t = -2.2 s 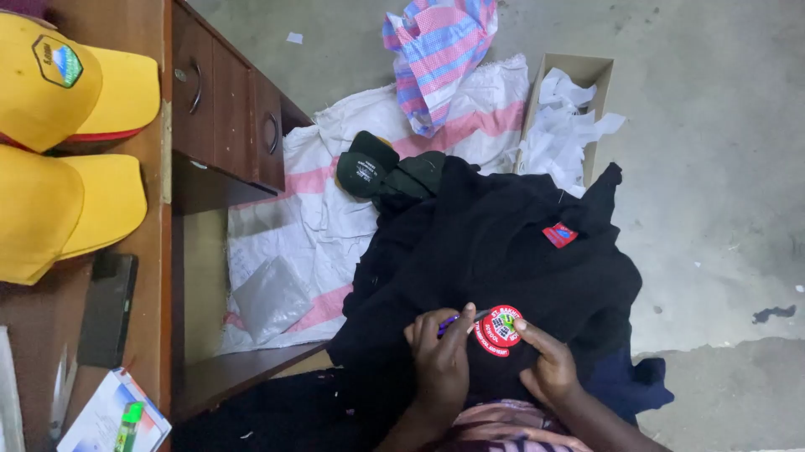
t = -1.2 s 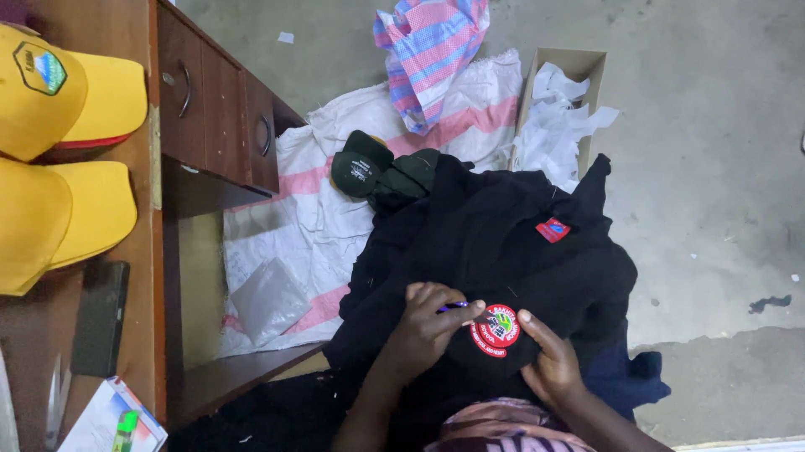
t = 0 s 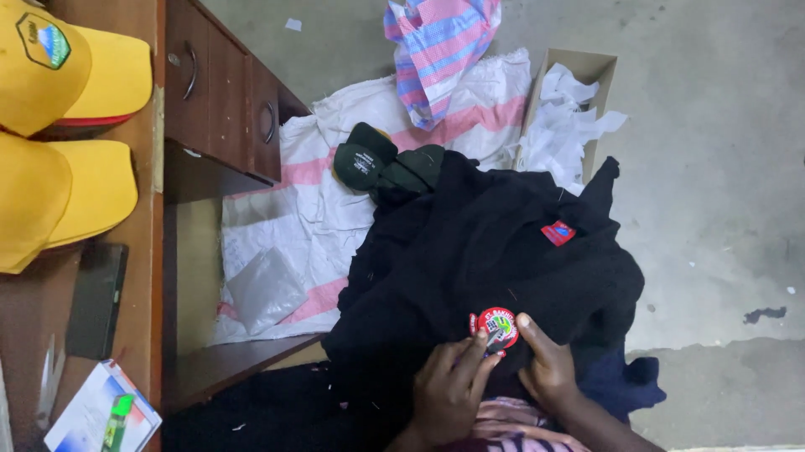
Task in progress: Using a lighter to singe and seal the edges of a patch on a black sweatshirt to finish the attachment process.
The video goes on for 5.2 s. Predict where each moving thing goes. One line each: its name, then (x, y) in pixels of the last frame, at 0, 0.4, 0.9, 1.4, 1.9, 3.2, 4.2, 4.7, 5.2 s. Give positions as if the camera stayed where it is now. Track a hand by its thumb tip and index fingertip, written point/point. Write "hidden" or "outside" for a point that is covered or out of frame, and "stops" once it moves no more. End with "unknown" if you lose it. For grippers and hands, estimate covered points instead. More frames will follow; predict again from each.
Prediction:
right hand: (528, 358)/(523, 319) (521, 350)/(521, 320) (525, 327)/(512, 321) (528, 323)/(511, 319) (518, 348)/(525, 317) stops

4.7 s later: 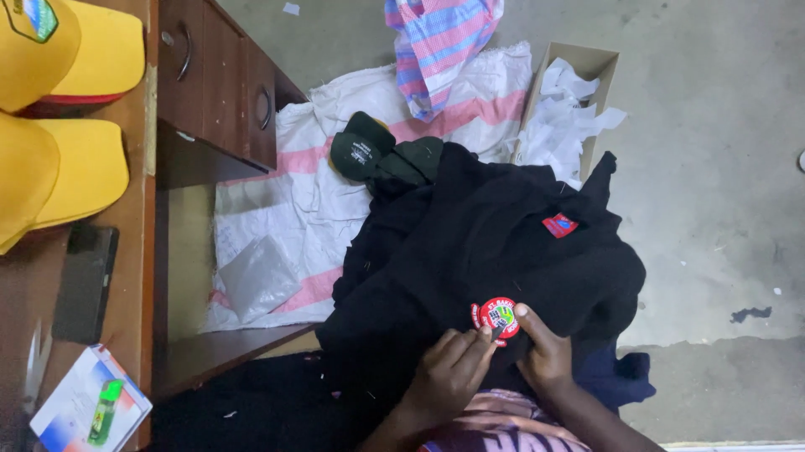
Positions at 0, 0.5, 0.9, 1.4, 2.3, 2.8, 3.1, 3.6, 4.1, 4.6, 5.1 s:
right hand: (510, 337)/(517, 310) (511, 342)/(520, 312) (508, 340)/(519, 314) (512, 334)/(522, 311) (529, 321)/(519, 309) (517, 339)/(527, 313) (514, 345)/(527, 316) (533, 321)/(520, 309) (524, 346)/(528, 312) (517, 346)/(526, 315) (532, 324)/(515, 314)

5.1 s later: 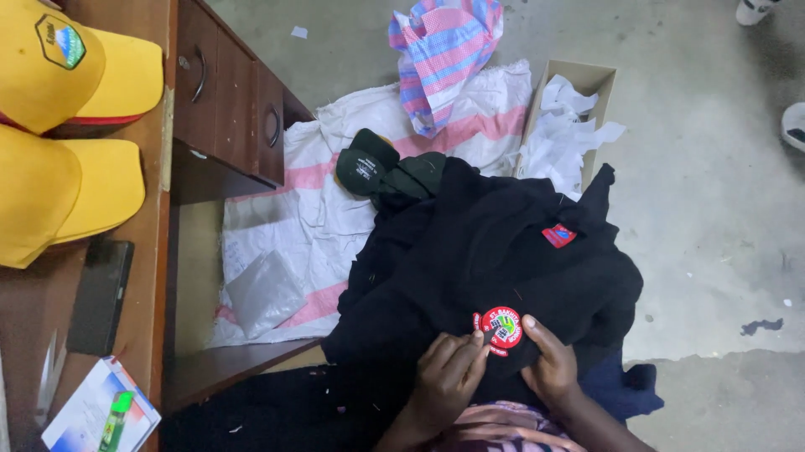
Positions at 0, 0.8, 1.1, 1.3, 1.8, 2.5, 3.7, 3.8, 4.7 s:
left hand: (483, 348)/(484, 336) (495, 357)/(496, 340) (492, 356)/(490, 339) (495, 353)/(494, 337) (497, 356)/(494, 333) (502, 351)/(500, 331) (496, 343)/(499, 329) (496, 344)/(497, 331) (490, 353)/(489, 330)
right hand: (535, 328)/(518, 319) (526, 353)/(523, 314) (525, 354)/(520, 316) (517, 346)/(521, 317) (524, 334)/(528, 313) (524, 334)/(529, 314) (517, 346)/(523, 319) (516, 341)/(526, 315) (522, 332)/(520, 313)

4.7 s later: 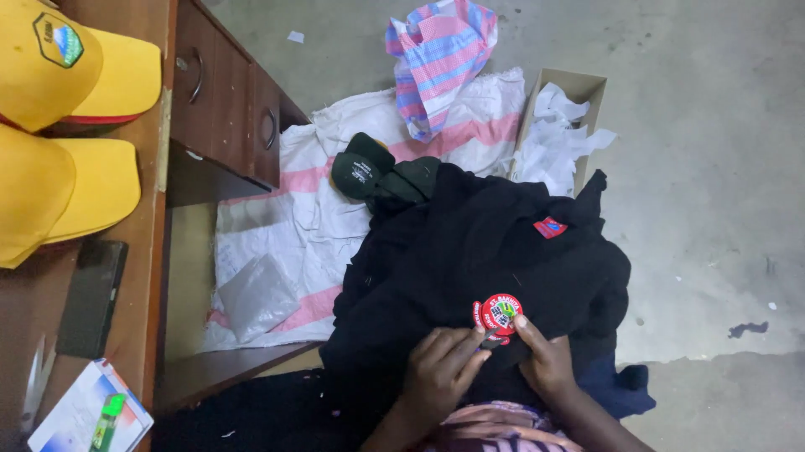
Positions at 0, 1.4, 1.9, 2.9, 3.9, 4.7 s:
purple thread snips: (485, 345) (467, 320) (472, 321) (473, 317) hidden (401, 343)
left hand: (485, 353)/(484, 330) (477, 328)/(485, 319) (479, 330)/(486, 312) (481, 329)/(486, 315) (412, 285)/(401, 237) (420, 322)/(402, 288)
right hand: (517, 334)/(514, 315) (517, 328)/(515, 306) (518, 327)/(513, 312) (518, 325)/(515, 293) (507, 354)/(529, 379) (522, 357)/(536, 380)

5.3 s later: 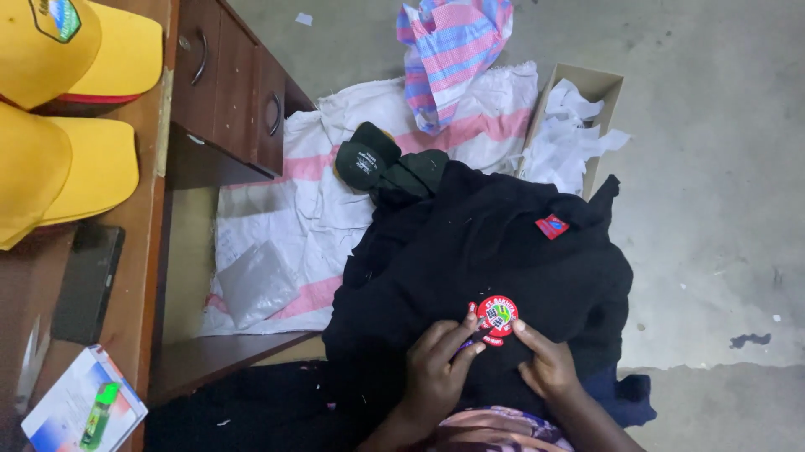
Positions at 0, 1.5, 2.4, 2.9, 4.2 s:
purple thread snips: (469, 342) (481, 330) (477, 354) (465, 311) (470, 300)
left hand: (480, 348)/(475, 320) (480, 334)/(484, 313) (482, 361)/(485, 333) (473, 324)/(489, 301) (475, 314)/(489, 310)
right hand: (523, 342)/(516, 324) (521, 365)/(513, 330) (521, 359)/(513, 321) (518, 342)/(508, 344) (516, 346)/(508, 333)

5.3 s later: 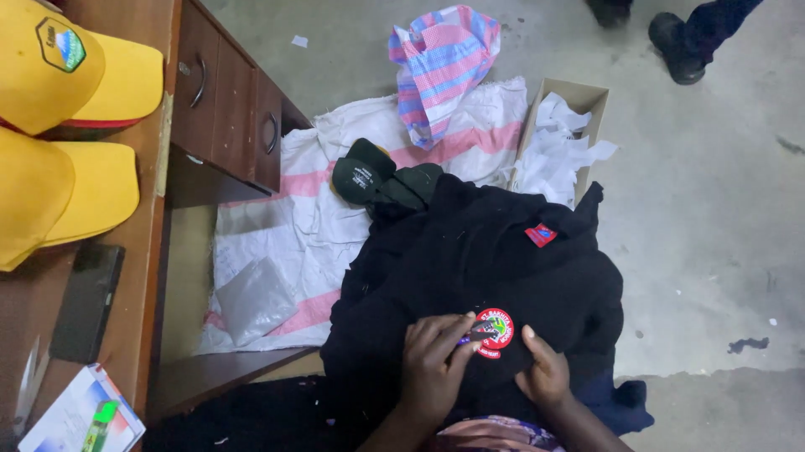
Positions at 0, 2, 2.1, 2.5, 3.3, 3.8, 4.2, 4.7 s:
purple thread snips: (472, 336) hidden hidden outside stops
green lighter: (101, 427) (101, 427) (103, 421) (166, 377) (455, 335) (456, 333) (460, 335) hidden
left hand: (477, 346)/(475, 316) (46, 427)/(34, 427) (109, 414)/(73, 421) (184, 383)/(197, 376) (447, 320)/(462, 346) (445, 312)/(454, 345) (452, 315)/(457, 350) (460, 324)/(459, 348)

